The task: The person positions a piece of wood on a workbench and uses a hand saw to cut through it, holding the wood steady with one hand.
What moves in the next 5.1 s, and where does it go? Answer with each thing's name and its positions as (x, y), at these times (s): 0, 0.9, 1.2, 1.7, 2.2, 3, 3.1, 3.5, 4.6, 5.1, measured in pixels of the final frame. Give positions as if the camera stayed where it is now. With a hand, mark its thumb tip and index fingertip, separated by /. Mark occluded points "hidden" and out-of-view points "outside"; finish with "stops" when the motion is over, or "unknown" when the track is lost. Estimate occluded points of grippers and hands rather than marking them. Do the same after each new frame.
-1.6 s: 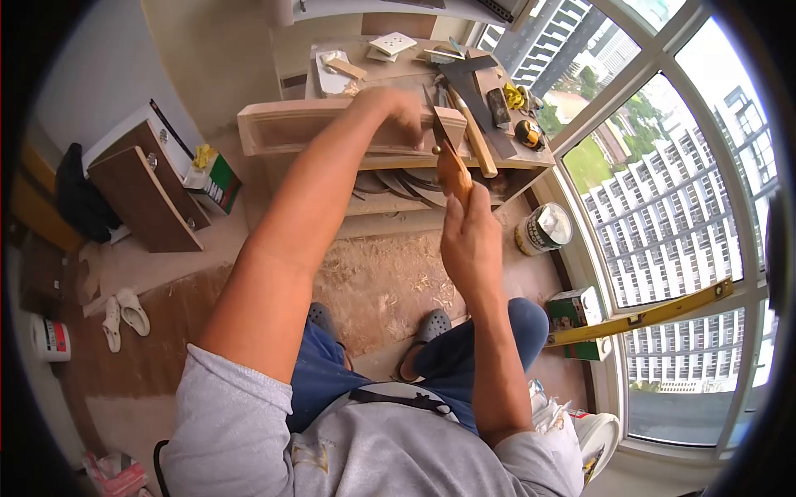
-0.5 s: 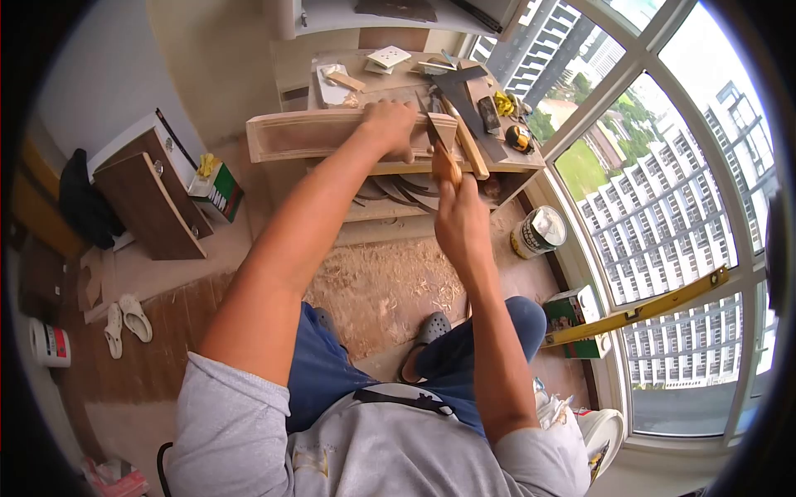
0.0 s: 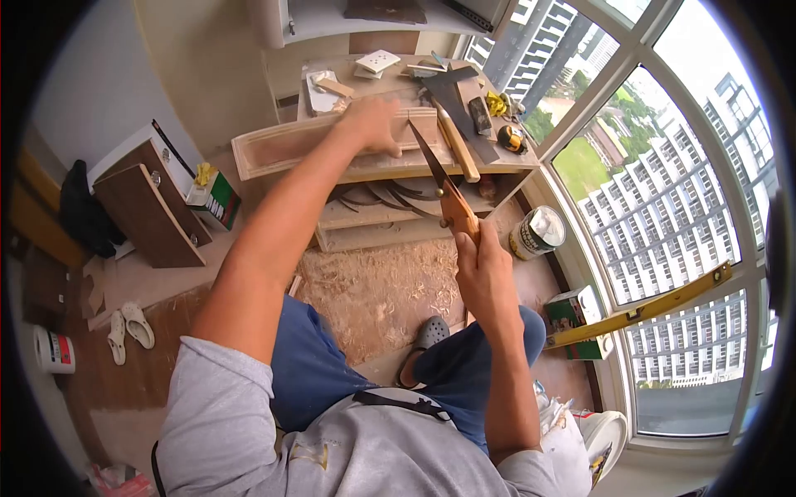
hand saw with wooden handle: (448, 190) (448, 201) (414, 124) (411, 118) (411, 117) (426, 172) (426, 170) (412, 126) stops
left hand: (394, 151)/(389, 106) (395, 154)/(387, 115) (393, 158)/(388, 115) (392, 155)/(383, 122) (392, 156)/(384, 118) (391, 158)/(390, 120) (390, 158)/(391, 120) (392, 159)/(389, 122) (391, 157)/(389, 117) (393, 157)/(391, 114)
right hand: (463, 232)/(470, 228) (462, 242)/(469, 242) (417, 146)/(429, 150) (415, 143)/(426, 149) (417, 145)/(429, 152) (432, 210)/(445, 212) (435, 214)/(448, 217) (415, 152)/(429, 158) (413, 144)/(425, 150) (413, 155)/(427, 162)

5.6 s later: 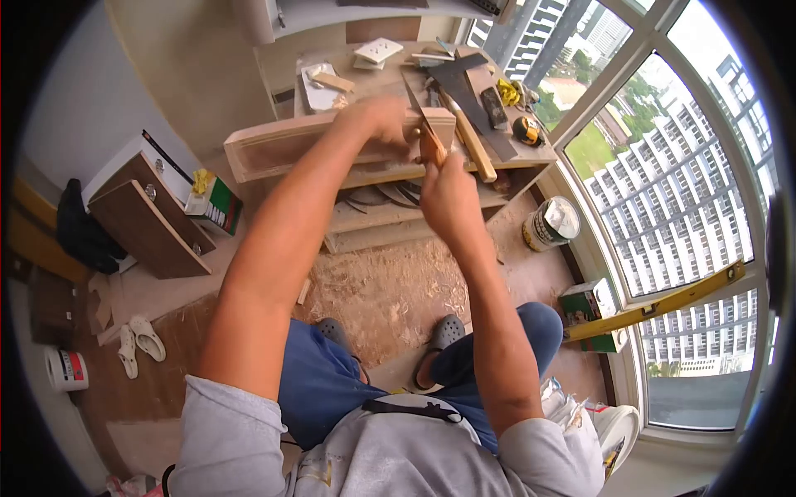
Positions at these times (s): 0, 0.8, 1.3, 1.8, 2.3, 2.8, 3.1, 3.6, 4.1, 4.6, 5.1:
hand saw with wooden handle: (427, 129) (436, 151) (441, 159) (442, 150) (443, 148) (440, 147) (439, 149) (444, 164) (448, 181) stops
right hand: (432, 164)/(446, 166) (435, 191)/(448, 194) (453, 205)/(464, 205) (450, 188)/(462, 191) (447, 187)/(459, 189) (445, 186)/(457, 188) (447, 186)/(458, 190) (455, 200)/(466, 203) (457, 222)/(467, 224) (450, 219)/(462, 220) (457, 233)/(469, 234)

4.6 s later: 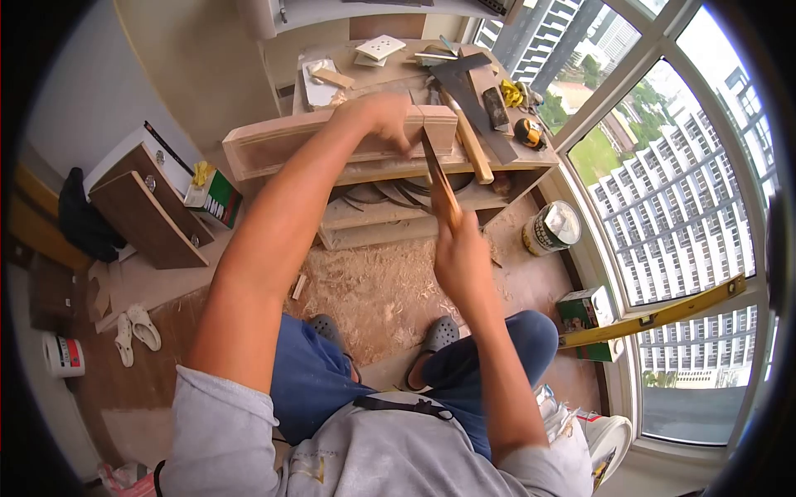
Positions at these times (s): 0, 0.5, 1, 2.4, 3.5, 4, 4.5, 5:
hand saw with wooden handle: (439, 180) (443, 185) (441, 194) (443, 179) (457, 226) (453, 212) (450, 202) (447, 189)
right hand: (442, 221)/(455, 222) (449, 236)/(462, 237) (445, 246)/(456, 249) (449, 226)/(460, 221) (465, 278)/(475, 270) (461, 264)/(471, 261) (455, 250)/(466, 249) (456, 234)/(467, 236)

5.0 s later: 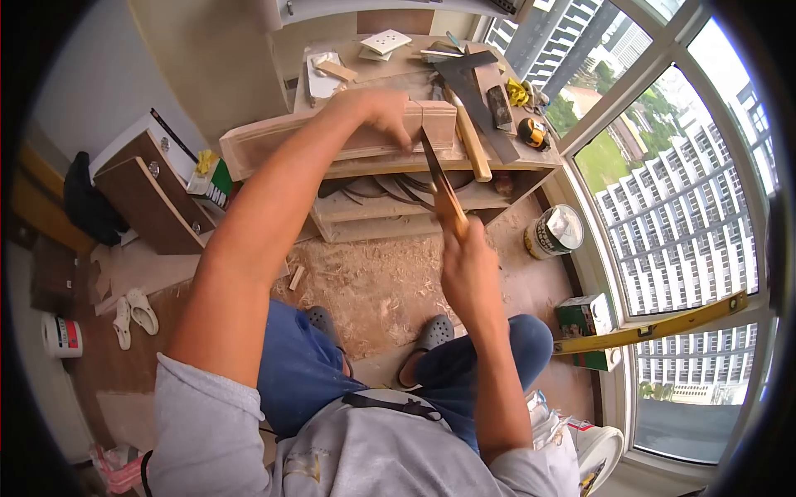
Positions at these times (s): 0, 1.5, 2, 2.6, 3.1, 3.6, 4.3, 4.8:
hand saw with wooden handle: (442, 185) (447, 198) (432, 163) (429, 147) (433, 172) (437, 183) (428, 141) (444, 183)
left hand: (406, 153)/(398, 114) (402, 145)/(396, 109) (402, 160)/(401, 124) (401, 161)/(402, 106) (400, 159)/(401, 114) (402, 158)/(401, 110) (402, 147)/(402, 101) (403, 134)/(397, 88)
right hand: (448, 231)/(461, 233) (451, 247)/(465, 248) (427, 191)/(442, 195) (424, 168)/(439, 178) (435, 204)/(445, 208) (440, 227)/(452, 230) (430, 161)/(443, 168) (451, 226)/(463, 231)

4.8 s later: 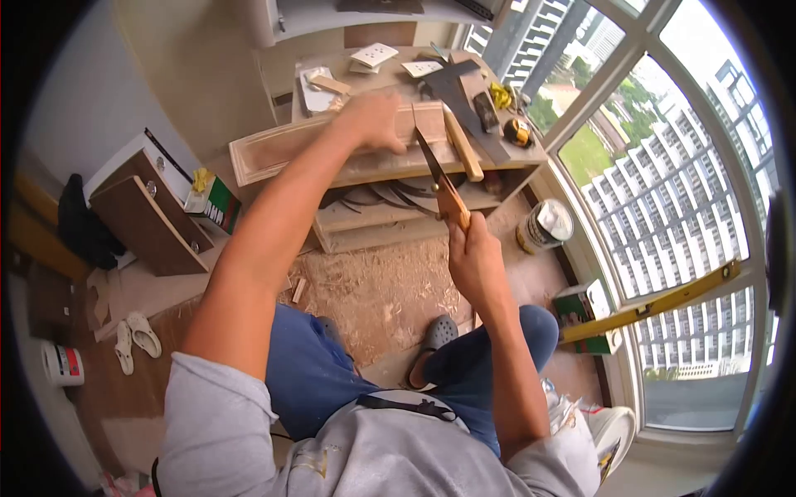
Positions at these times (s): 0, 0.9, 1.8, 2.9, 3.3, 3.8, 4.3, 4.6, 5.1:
hand saw with wooden handle: (444, 183) (431, 162) (455, 223) (437, 162) (455, 202) (454, 198) (424, 148) (452, 219) (459, 230)
long wooden box frame: (336, 138) (335, 151) stops
left hand: (400, 141)/(392, 98) (396, 152)/(391, 115) (400, 159)/(390, 114) (401, 170)/(387, 111) (398, 168)/(387, 118) stops
right hand: (454, 221)/(464, 225) (438, 193)/(450, 191) (467, 264)/(477, 259) (444, 190)/(456, 179) (481, 253)/(488, 230) (473, 246)/(479, 232) (437, 181)/(448, 174) (468, 271)/(478, 257) (467, 266)/(476, 253)

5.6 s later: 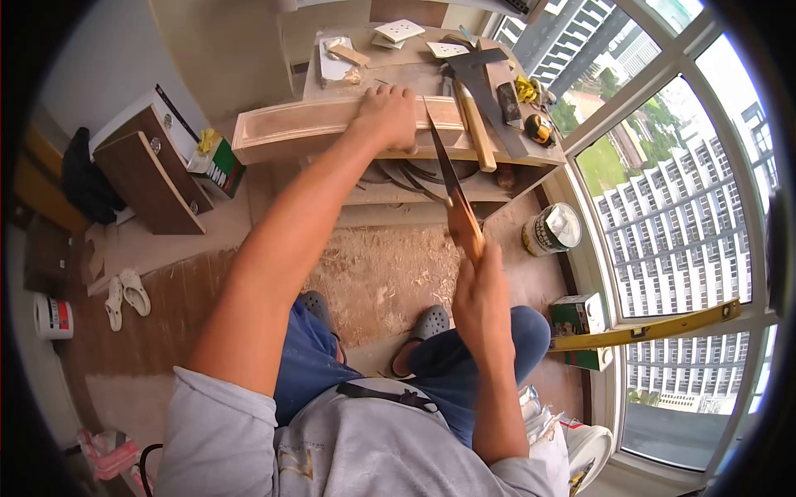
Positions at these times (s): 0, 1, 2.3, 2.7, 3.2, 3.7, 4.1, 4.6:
hand saw with wooden handle: (456, 199) (454, 191) (436, 130) (455, 209) (455, 214) (457, 216) (446, 176) (444, 163)
right hand: (466, 258)/(476, 245) (461, 245)/(473, 240) (442, 166)/(453, 170) (459, 260)/(472, 256) (454, 257)/(468, 251) (455, 262)/(466, 255) (451, 227)/(463, 228) (452, 211)/(464, 210)

